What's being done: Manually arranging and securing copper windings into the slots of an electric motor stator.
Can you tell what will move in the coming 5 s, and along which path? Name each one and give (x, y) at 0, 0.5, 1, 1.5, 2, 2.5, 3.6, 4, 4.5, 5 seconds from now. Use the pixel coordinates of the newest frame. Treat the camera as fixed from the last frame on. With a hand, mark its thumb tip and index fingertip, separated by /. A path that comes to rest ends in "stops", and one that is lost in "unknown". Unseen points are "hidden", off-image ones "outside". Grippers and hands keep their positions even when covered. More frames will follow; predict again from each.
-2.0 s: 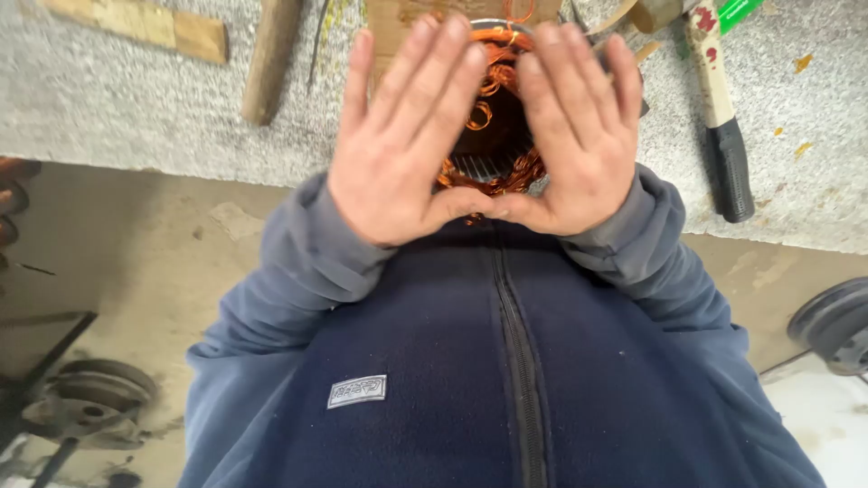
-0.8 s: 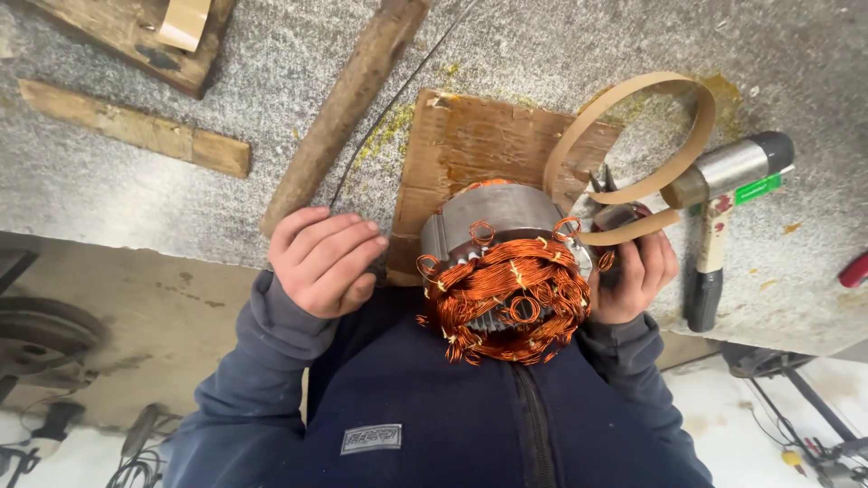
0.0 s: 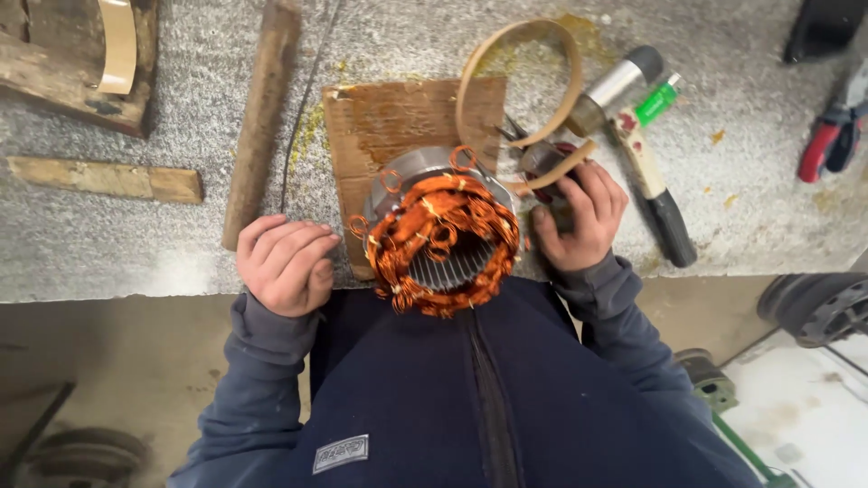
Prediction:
long curled tan insulation paper strip: (521, 92) (521, 92) (500, 74) (525, 71) (542, 252) (552, 383) (429, 108) (470, 164) (445, 161) (471, 126)
left hand: (331, 252)/(333, 237) (319, 246)/(325, 241) (320, 256)/(331, 248) (324, 260)/(337, 253) (355, 254)/(330, 225) (440, 479)/(529, 369) (320, 265)/(314, 211) (334, 247)/(345, 184) (370, 199)/(372, 132) (383, 171)/(372, 167)
right hand: (540, 204)/(565, 176) (532, 134)/(534, 113) (526, 124)/(525, 99) (502, 117)/(495, 98) (564, 213)/(578, 184) (592, 260)/(666, 278) (554, 165)/(549, 122) (515, 142)/(502, 80) (453, 172)/(439, 110) (483, 95)/(447, 78)

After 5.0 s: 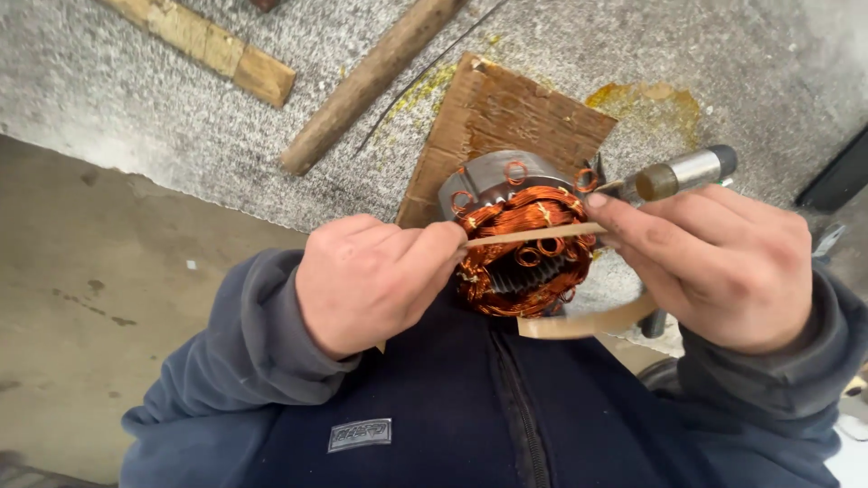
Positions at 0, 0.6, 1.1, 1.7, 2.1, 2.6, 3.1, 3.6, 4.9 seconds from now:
long curled tan insulation paper strip: (556, 232) (547, 207) (546, 212) (541, 207) (537, 210) (575, 211) (579, 199) (577, 194) (543, 189)
left hand: (456, 256)/(447, 249) (452, 271)/(452, 263) (455, 260)/(438, 268) (471, 265)/(450, 269) (470, 259)/(442, 264) (462, 255)/(448, 242) (448, 231)/(442, 212) (440, 247)/(462, 212) (452, 263)/(476, 216)
right hand: (617, 234)/(597, 204) (598, 209)/(582, 185) (601, 218)/(577, 192) (604, 213)/(576, 186) (598, 204)/(583, 183) (687, 193)/(694, 180) (687, 190)/(693, 179) (674, 190)/(657, 172) (623, 193)/(609, 178)

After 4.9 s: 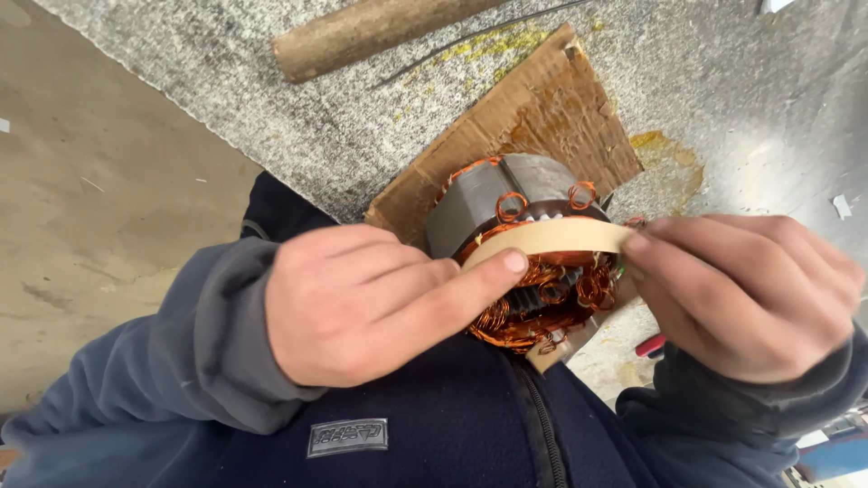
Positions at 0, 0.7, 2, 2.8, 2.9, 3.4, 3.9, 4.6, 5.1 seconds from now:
long curled tan insulation paper strip: (576, 236) (576, 162) (601, 187) (592, 238) (595, 237) (592, 228) (587, 223) (593, 247) (599, 246)
left hand: (448, 298)/(517, 258) (433, 224)/(494, 173) (439, 251)/(508, 212) (476, 288)/(558, 236) (480, 292)/(563, 238) (504, 286)/(562, 229) (497, 269)/(558, 220) (537, 255)/(547, 242) (541, 249)/(573, 224)
right hand: (634, 256)/(637, 240) (599, 317)/(537, 270) (590, 314)/(548, 286) (623, 249)/(629, 225) (625, 246)/(631, 223) (649, 241)/(621, 211) (654, 236)/(622, 209) (639, 265)/(633, 241) (625, 274)/(634, 250)

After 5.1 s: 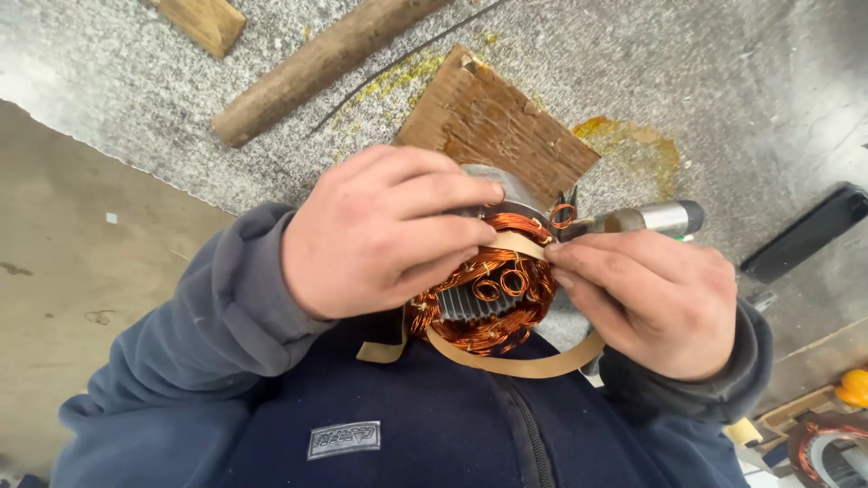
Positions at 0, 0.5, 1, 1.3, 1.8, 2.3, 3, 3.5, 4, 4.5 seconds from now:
long curled tan insulation paper strip: (522, 245) (528, 234) (535, 240) (535, 238) (547, 240) (557, 272) (560, 316) (504, 375) (485, 373) (477, 359)
left hand: (468, 252)/(487, 227) (471, 247)/(484, 229) (477, 247)/(518, 225) (506, 246)/(527, 226) (499, 233)/(533, 228) unknown
right hand: (560, 271)/(558, 247) (564, 251)/(563, 230) (561, 263)/(557, 240) (555, 261)/(548, 237) (564, 263)/(553, 241) (588, 264)/(569, 241) (488, 348)/(505, 353) (437, 432)/(458, 453) (432, 368)/(447, 390) (428, 346)/(431, 360)

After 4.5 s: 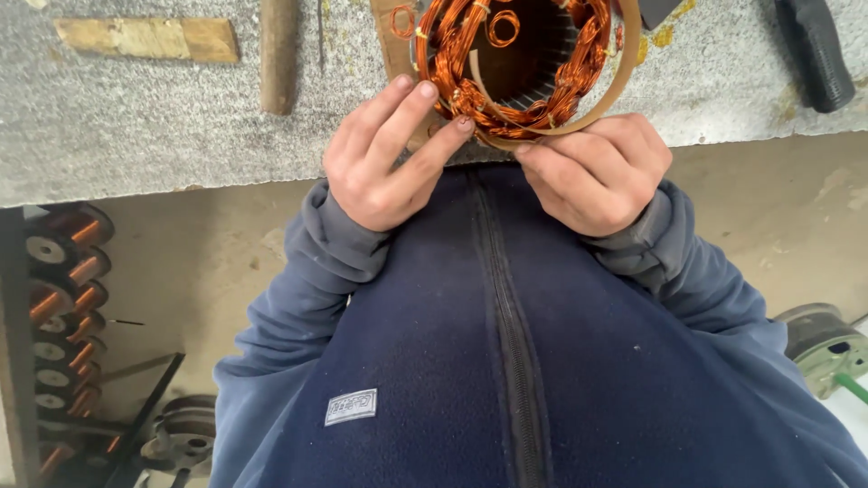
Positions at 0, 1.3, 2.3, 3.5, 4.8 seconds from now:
long curled tan insulation paper strip: (576, 122) (559, 101) (563, 77) (561, 76) outside
left hand: (434, 134)/(465, 119) (444, 162)/(473, 137) (452, 162)/(484, 139) (456, 164)/(484, 132) (386, 57)/outside
right hand: (526, 146)/(523, 148) (518, 137)/(502, 132) (529, 107)/(526, 110) (526, 118)/(525, 106) outside

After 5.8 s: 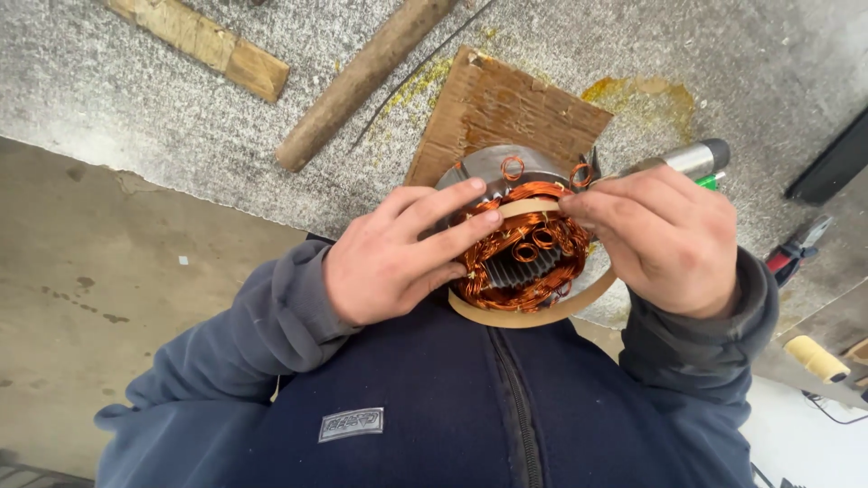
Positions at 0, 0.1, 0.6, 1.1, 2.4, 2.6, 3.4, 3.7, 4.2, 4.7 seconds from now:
long curled tan insulation paper strip: (532, 206) (534, 205) (532, 200) (524, 199) (525, 197) (525, 194) (544, 188) (557, 189) (583, 196) (586, 204)
left hand: (456, 269)/(496, 218) (456, 268)/(497, 217) (459, 266)/(498, 212) (460, 267)/(497, 209) (460, 260)/(494, 205) (454, 257)/(493, 201) (458, 256)/(502, 193) (454, 256)/(506, 195) (487, 216)/(539, 176) (526, 230)/(567, 176)
right hand: (594, 209)/(578, 196) (595, 208)/(576, 193) (601, 203)/(562, 176) (575, 214)/(546, 180) (569, 202)/(557, 183) (581, 211)/(554, 181) (585, 207)/(580, 186) (592, 216)/(588, 194) (603, 237)/(610, 216) (596, 239)/(607, 221)

